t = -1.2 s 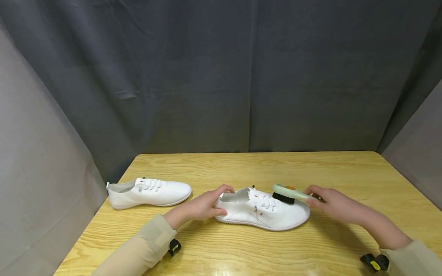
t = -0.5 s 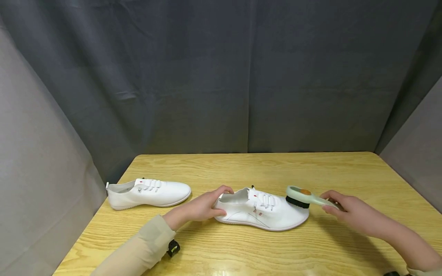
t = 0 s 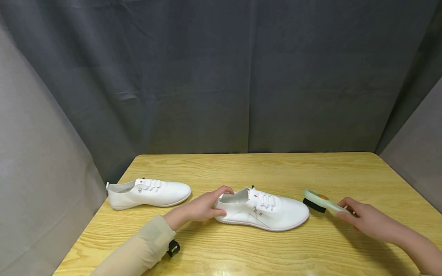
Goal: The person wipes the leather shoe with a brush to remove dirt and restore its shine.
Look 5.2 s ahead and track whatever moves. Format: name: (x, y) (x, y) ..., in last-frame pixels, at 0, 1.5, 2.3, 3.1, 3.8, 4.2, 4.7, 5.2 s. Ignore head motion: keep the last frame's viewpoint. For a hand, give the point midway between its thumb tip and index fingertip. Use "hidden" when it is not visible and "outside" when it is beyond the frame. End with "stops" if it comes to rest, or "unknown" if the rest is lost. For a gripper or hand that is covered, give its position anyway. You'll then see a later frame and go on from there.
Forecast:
pale green shoe brush: (326, 203) (315, 208) (308, 209) (312, 227) (326, 210) (305, 205) (317, 202) (324, 216)
right hand: (338, 210) (327, 210) (320, 211) (325, 227) (338, 213) (316, 208) (328, 207) (337, 220)

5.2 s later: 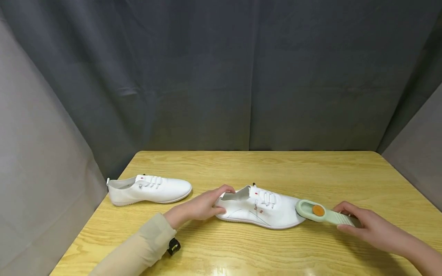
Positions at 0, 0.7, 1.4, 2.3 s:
pale green shoe brush: (325, 214) (320, 200) (304, 189) (321, 190)
right hand: (338, 218) (334, 204) (319, 193) (335, 194)

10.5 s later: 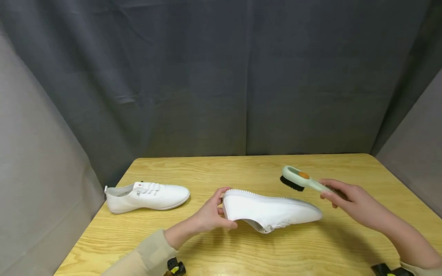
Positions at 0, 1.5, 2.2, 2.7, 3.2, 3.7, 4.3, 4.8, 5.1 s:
white leather shoe: (269, 212) (265, 217) (268, 211) (266, 219) (268, 213) (267, 215) (267, 216) (268, 216) (267, 202)
pale green shoe brush: (307, 182) (242, 201) (241, 210) (253, 204) (250, 212) (262, 198) (268, 200) (268, 200) (260, 216)
right hand: (322, 186) (258, 203) (257, 209) (269, 205) (266, 213) (276, 201) (282, 202) (283, 203) (276, 216)

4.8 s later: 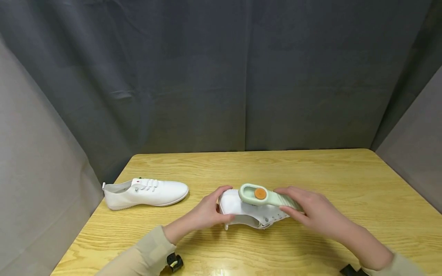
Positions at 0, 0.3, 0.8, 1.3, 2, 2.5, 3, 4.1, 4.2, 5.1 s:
white leather shoe: (266, 212) (266, 199) (266, 207) (266, 200) (266, 214) (266, 213) (265, 212) (264, 198) (265, 199) (265, 210)
pale green shoe brush: (267, 196) (258, 212) (278, 185) (262, 214) (271, 201) (271, 199) (279, 201) (283, 212) (284, 214) (286, 200)
right hand: (281, 199) (274, 212) (290, 188) (278, 212) (287, 203) (286, 200) (293, 204) (299, 213) (299, 215) (302, 204)

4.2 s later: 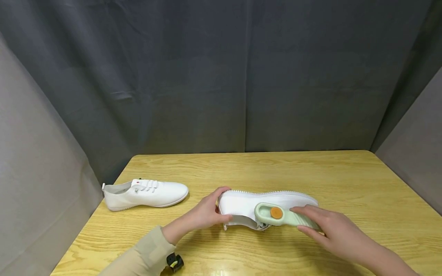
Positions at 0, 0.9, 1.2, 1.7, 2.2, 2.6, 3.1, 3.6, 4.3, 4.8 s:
white leather shoe: (264, 200) (265, 211) stops
pale green shoe brush: (283, 215) (286, 202) (288, 196) (305, 194) (314, 202) (319, 202) (328, 208) (320, 198) (320, 184) (291, 195)
right hand: (299, 216) (302, 205) (305, 200) (320, 201) (326, 207) (330, 206) (341, 211) (335, 202) (333, 188) (307, 198)

